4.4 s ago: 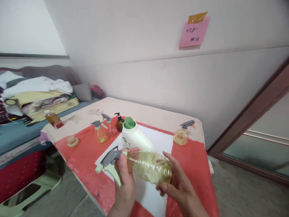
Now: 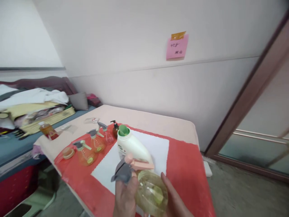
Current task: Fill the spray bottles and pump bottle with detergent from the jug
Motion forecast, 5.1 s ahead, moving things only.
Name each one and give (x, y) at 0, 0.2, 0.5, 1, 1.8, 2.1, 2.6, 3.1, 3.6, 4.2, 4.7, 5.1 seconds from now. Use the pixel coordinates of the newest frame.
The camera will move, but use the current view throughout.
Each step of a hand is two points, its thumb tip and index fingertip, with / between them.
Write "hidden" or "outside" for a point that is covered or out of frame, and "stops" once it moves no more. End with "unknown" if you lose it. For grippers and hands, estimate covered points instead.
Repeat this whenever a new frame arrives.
smooth yellow spray bottle: (151, 193) (150, 191) (142, 185) (142, 184) (158, 158) (144, 132) (127, 122) (119, 118) (139, 127) (163, 166) (150, 177) (149, 177)
grey spray head with peach trigger: (126, 169) (122, 165) (117, 159) (109, 162) (92, 157) (91, 156) (91, 157) (90, 156) (91, 156) (91, 156) (116, 160) (119, 159)
right hand: (160, 171)/(140, 182) (160, 177)/(143, 176) (148, 204)/(151, 170) (161, 192)/(149, 167) (169, 156)/(161, 146) (147, 132)/(151, 122) (124, 127)/(128, 108) (112, 121)/(116, 104) (140, 126)/(146, 114) (173, 164)/(170, 154) (158, 186)/(162, 163) (158, 189)/(162, 166)

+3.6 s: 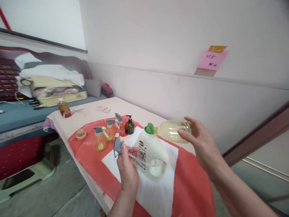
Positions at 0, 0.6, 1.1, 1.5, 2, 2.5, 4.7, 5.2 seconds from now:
smooth yellow spray bottle: (174, 130) (183, 173) (175, 181) (174, 181) (167, 184) (165, 185) (163, 188) (166, 192)
grey spray head with peach trigger: (118, 144) (120, 145) (144, 156) (146, 154) (143, 154) (139, 152) (142, 148) (145, 150)
left hand: (124, 145)/(131, 149) (124, 145)/(131, 149) (150, 158)/(155, 160) (154, 158)/(159, 161) (152, 159)/(157, 165) (149, 157)/(154, 162) (149, 155)/(153, 162) (153, 158)/(158, 165)
right hand: (179, 130)/(182, 118) (199, 174)/(192, 163) (191, 192)/(188, 170) (190, 195)/(188, 173) (185, 192)/(171, 171) (181, 190)/(168, 172) (177, 191)/(166, 177) (181, 180)/(160, 185)

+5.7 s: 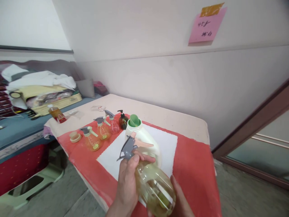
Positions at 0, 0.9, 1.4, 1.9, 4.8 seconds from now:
smooth yellow spray bottle: (155, 187) (107, 143) (110, 145) (112, 146) (112, 146)
grey spray head with peach trigger: (130, 146) (87, 135) (99, 135) (108, 135) (108, 135)
left hand: (136, 154)/(140, 160) (113, 140)/(100, 136) unknown
right hand: (167, 173)/(148, 183) (177, 166)/(165, 162) (169, 164)/(167, 160) (159, 167)/(162, 156) unknown

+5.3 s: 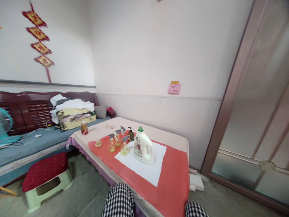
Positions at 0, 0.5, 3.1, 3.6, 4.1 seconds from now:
smooth yellow spray bottle: (125, 149) (125, 149) (148, 189) (150, 190) (155, 189)
grey spray head with peach trigger: (126, 139) (126, 139) (141, 163) (144, 168) (105, 153)

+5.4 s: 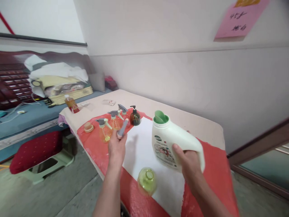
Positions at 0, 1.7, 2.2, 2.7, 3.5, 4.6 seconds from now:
grey spray head with peach trigger: (122, 129) (135, 144) stops
white detergent jug with green spout: (174, 145) (225, 157) (212, 159) (210, 158) (205, 158) (203, 157)
left hand: (125, 134)/(123, 134) (195, 164)/(186, 152) (172, 151)/(175, 148) (168, 149)/(174, 149) (166, 149)/(172, 150) (165, 150)/(174, 149)

